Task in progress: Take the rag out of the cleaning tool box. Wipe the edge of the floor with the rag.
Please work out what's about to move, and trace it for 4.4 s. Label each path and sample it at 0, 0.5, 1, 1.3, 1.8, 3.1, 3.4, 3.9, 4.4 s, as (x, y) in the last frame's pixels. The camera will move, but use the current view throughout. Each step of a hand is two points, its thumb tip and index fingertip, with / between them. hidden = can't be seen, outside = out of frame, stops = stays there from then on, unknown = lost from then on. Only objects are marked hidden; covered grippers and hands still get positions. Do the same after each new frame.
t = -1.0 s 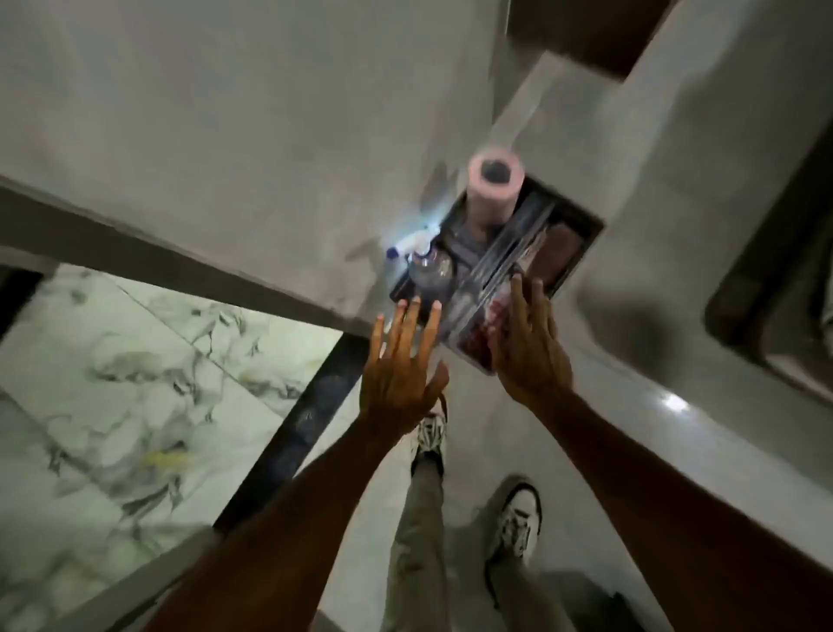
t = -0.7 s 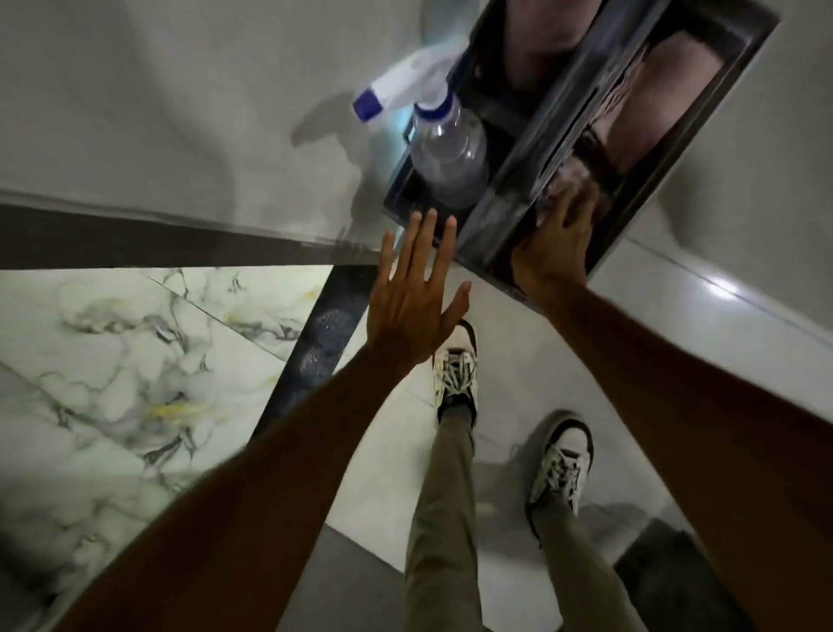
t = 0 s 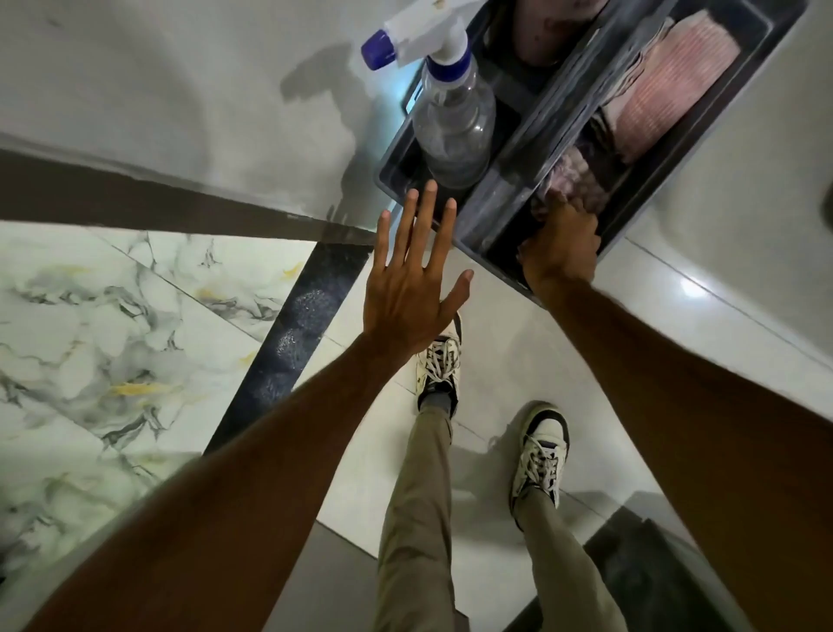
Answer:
pink and white patterned rag: (570, 185) (513, 293) (310, 415) (304, 374) (336, 317) (300, 313) (293, 360) (262, 392) (239, 406)
left hand: (471, 263)/(443, 200) (392, 441)/(328, 386) (279, 562)/(240, 523) (273, 495)/(245, 469) (338, 395)/(315, 381) (327, 397)/(307, 386) (320, 419)/(298, 412) (303, 436)/(284, 437) (299, 439)/(279, 442)
right hand: (538, 233)/(551, 194) (538, 340)/(518, 297) (334, 450)/(314, 394) (328, 400)/(304, 361) (333, 326)/(335, 295) (297, 325)/(289, 302) (304, 376)/(286, 363) (274, 408)/(253, 398) (249, 418)/(227, 409)

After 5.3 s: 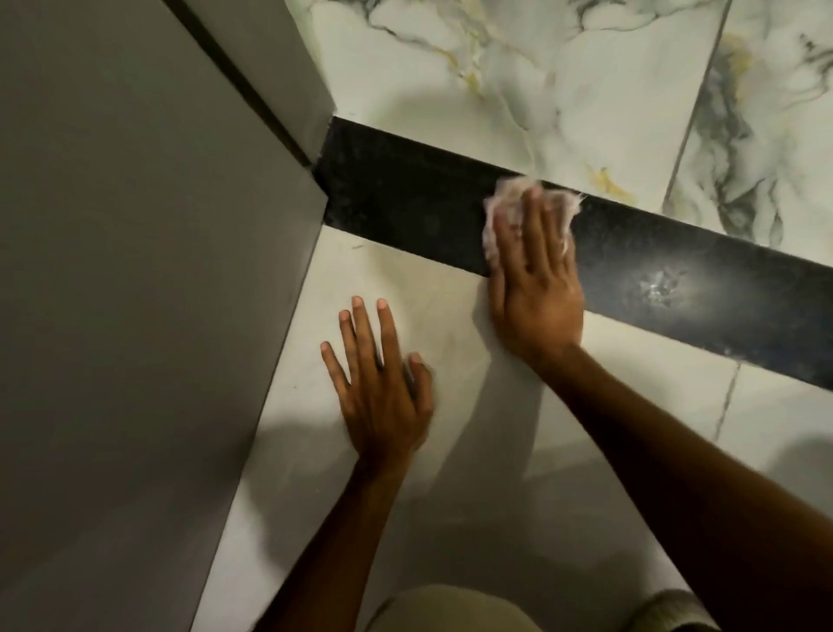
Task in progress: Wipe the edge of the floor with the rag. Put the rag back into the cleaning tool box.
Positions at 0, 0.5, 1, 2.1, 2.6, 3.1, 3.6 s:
pink and white patterned rag: (530, 222) (506, 247) (697, 307) outside (769, 386) hidden hidden
left hand: (407, 352)/(370, 307) (409, 350)/(371, 305) (500, 385)/(480, 323) (623, 389)/(635, 325) (661, 420)/(648, 336) unknown
right hand: (497, 254)/(513, 199) (481, 293)/(483, 241) (649, 342)/(683, 295) outside (719, 427)/(760, 380) unknown

